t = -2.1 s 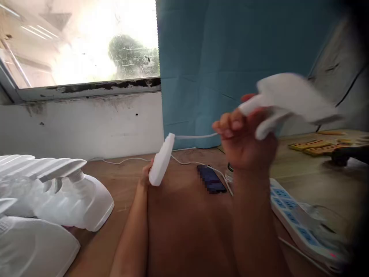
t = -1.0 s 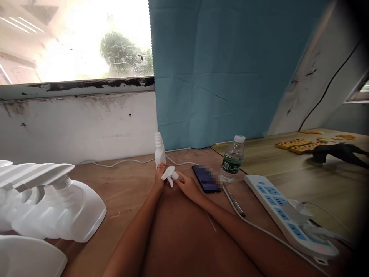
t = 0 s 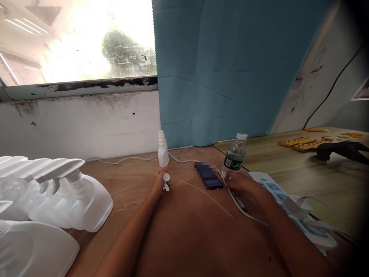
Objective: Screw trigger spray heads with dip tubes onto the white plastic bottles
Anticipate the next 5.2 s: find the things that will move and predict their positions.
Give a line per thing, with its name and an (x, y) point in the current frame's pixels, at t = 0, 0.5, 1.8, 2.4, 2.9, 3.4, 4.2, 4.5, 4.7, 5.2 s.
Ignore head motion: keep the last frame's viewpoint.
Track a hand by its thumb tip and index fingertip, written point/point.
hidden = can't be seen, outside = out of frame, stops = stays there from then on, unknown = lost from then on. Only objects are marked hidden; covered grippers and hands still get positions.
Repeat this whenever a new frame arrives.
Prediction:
white trigger spray head: (167, 181) (166, 180) (173, 182) (173, 188) (171, 185) (176, 186) (171, 185) (170, 184) (171, 182) (176, 179)
small screwdriver: (234, 194) (206, 174) (189, 191) (195, 189) (190, 197) (196, 195) (193, 191) (191, 193) (188, 198) (194, 191)
left hand: (166, 165)/(169, 170) (166, 167)/(168, 168) (174, 168)/(172, 177) (182, 178)/(177, 185) (176, 170)/(173, 179) (182, 176)/(177, 183) (176, 171)/(172, 179) (173, 168)/(171, 177) (173, 167)/(173, 178) (174, 168)/(176, 172)
right hand: (230, 186)/(227, 182) (204, 169)/(201, 162) (186, 192)/(178, 189) (189, 190)/(184, 195) (184, 197)/(175, 195) (187, 194)/(186, 201) (185, 190)/(179, 194) (183, 193)/(176, 194) (181, 198)/(172, 196) (187, 190)/(179, 185)

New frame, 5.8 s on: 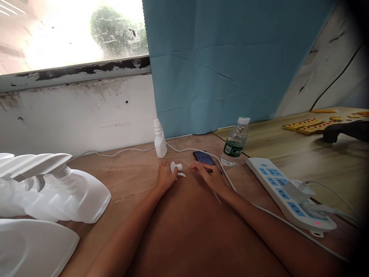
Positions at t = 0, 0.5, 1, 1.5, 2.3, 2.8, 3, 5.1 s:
small screwdriver: (202, 168) (211, 163) (196, 157) (203, 161) (206, 157) (208, 153) (209, 154) (216, 156)
small white ring gasket: hidden (199, 167) (187, 159) (188, 170) stops
white plastic bottle: (89, 197) (89, 197) (89, 197) (86, 196) (194, 222) (178, 183) (175, 185) (153, 139)
white trigger spray head: (52, 163) (52, 163) (52, 163) (62, 161) (179, 162) (203, 145) (199, 144) (201, 153)
left hand: (177, 168)/(176, 164) (119, 126)/(118, 121) (48, 151)/(37, 155) (67, 163)/(63, 157) (182, 157)/(179, 155) (179, 185)/(177, 172) (175, 183)/(176, 171) (157, 153)/(149, 141)
right hand: (196, 163)/(191, 169) (205, 155)/(203, 165) (189, 157)/(191, 160) (194, 155)/(196, 165) unknown

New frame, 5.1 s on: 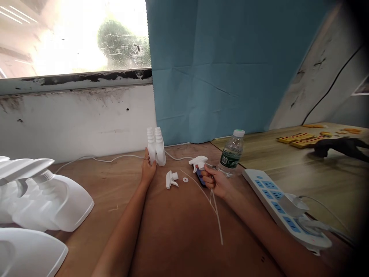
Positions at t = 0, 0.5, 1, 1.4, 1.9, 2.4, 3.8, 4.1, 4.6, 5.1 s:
small screwdriver: (212, 166) (208, 168) (210, 167) (194, 170) (207, 191) (190, 193) (198, 192) (200, 194) (197, 193) (190, 191)
white trigger spray head: (198, 162) (197, 159) (199, 157) (180, 173) (168, 182) (166, 186) (172, 189) (173, 190) (170, 191) (168, 192)
thin translucent dip tube: (217, 213) (213, 212) (205, 208) (204, 222) stops
left hand: (154, 161)/(147, 148) (172, 185)/(175, 180) (171, 180)/(173, 177) (165, 174)/(180, 180) (170, 174)/(171, 178) (171, 179)/(168, 179) (179, 185)/(175, 185) (180, 187)/(176, 184) (177, 187)/(174, 184) (175, 186)/(172, 183)
right hand: (201, 165)/(206, 170) (198, 165)/(203, 172) (201, 164)/(197, 161) (187, 182)/(180, 173) (208, 181)/(195, 186) (180, 193)/(178, 192) (190, 190)/(187, 196) (192, 192)/(189, 199) (189, 191)/(186, 197) (185, 188)/(184, 193)

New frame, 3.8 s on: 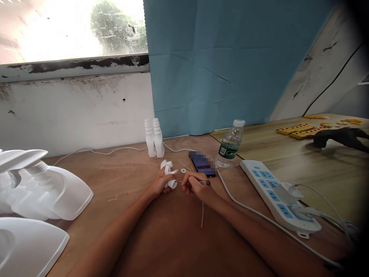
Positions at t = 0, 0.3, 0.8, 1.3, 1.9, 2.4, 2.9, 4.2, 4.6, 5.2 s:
small screwdriver: (196, 182) (198, 184) (195, 182) (188, 181) (186, 179) (194, 180) (195, 176) (195, 178) (198, 170) (174, 140)
white trigger spray head: (170, 179) (171, 181) (169, 182) (166, 183) (162, 171) (150, 161) (154, 169) stops
small white ring gasket: hidden hidden hidden (167, 183) (175, 189) (175, 189) (181, 174) stops
white plastic bottle: (69, 193) (69, 193) (69, 193) (69, 193) (69, 193) (69, 193) (69, 193) (69, 194) (95, 185) (147, 189)
white trigger spray head: (27, 159) (27, 159) (27, 159) (27, 159) (27, 159) (27, 159) (27, 159) (43, 158) (72, 145) (158, 126)
left hand: (177, 176)/(173, 175) (178, 177)/(174, 175) (175, 178)/(172, 175) (173, 176)/(170, 174) (168, 167)/(163, 168) (155, 162)/(151, 160) (157, 173)/(159, 166) (41, 165)/(50, 152) (71, 143)/(64, 129) (139, 147)/(125, 125)
right hand: (188, 180)/(185, 186) (189, 182)/(186, 188) (186, 181)/(184, 187) (183, 178)/(181, 183) (184, 172)/(183, 179) (183, 174)/(186, 185) (186, 171)/(186, 175) (184, 173)/(184, 178) (186, 161)/(183, 174) (156, 138)/(155, 137)

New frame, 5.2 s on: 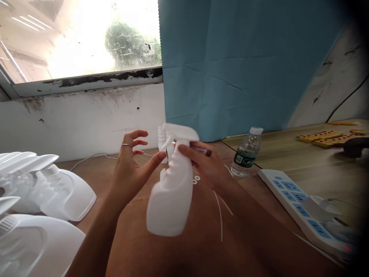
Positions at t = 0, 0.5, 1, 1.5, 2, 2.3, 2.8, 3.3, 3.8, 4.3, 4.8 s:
small screwdriver: (196, 148) (214, 137) (206, 130) (211, 133) (228, 132) (223, 163) (229, 166) (228, 166) (219, 170) (209, 183) (207, 188)
white plastic bottle: (171, 196) (170, 180) (167, 179) (154, 177) (144, 158) (149, 151) (153, 149) stops
white trigger spray head: (180, 135) (206, 119) (207, 117) (213, 118) (237, 124) (206, 160) (212, 161) (210, 159) (204, 161) (178, 182) (175, 185)
thin translucent dip tube: hidden hidden hidden hidden (222, 186) (237, 214) (236, 215) (232, 217) (231, 231) (231, 240) (231, 240)
left hand: (163, 154)/(149, 133) (162, 179)/(171, 162) (156, 164)/(166, 157) (151, 159)/(162, 164) (140, 161)/(140, 157) (152, 159)/(144, 153) (157, 159)/(150, 153) (162, 172)/(159, 168) (186, 190)/(184, 181) (180, 182)/(181, 182) (173, 175)/(177, 183)
right hand: (179, 146)/(177, 145) (207, 134)/(198, 132) (204, 132)/(196, 127) (210, 130)/(203, 126) (238, 131)/(230, 128) (214, 162)/(213, 165) (219, 164)/(226, 172) (215, 164)/(218, 171) (207, 169)/(205, 163) (209, 183)/(193, 173) (203, 186)/(198, 186)

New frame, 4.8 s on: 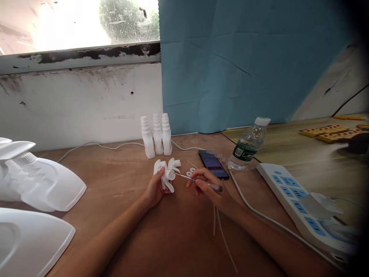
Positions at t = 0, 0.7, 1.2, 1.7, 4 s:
small screwdriver: (202, 182) (199, 193) (201, 187) (197, 187) (203, 181)
white trigger spray head: (168, 178) (171, 179) (170, 187) (165, 182) (150, 191)
small white ring gasket: hidden hidden hidden (167, 179) (188, 183)
white bottle with trigger spray head: (33, 240) (33, 240) (33, 240) (33, 240) (111, 219)
left hand: (166, 167)/(170, 175) (173, 172)/(171, 178) (174, 175)/(171, 184) (167, 169)/(166, 184) (114, 219)/(130, 200)
right hand: (197, 180)/(192, 180) (191, 191)/(186, 190) (196, 182)/(192, 188) (191, 185)/(184, 191) (195, 178)/(185, 178)

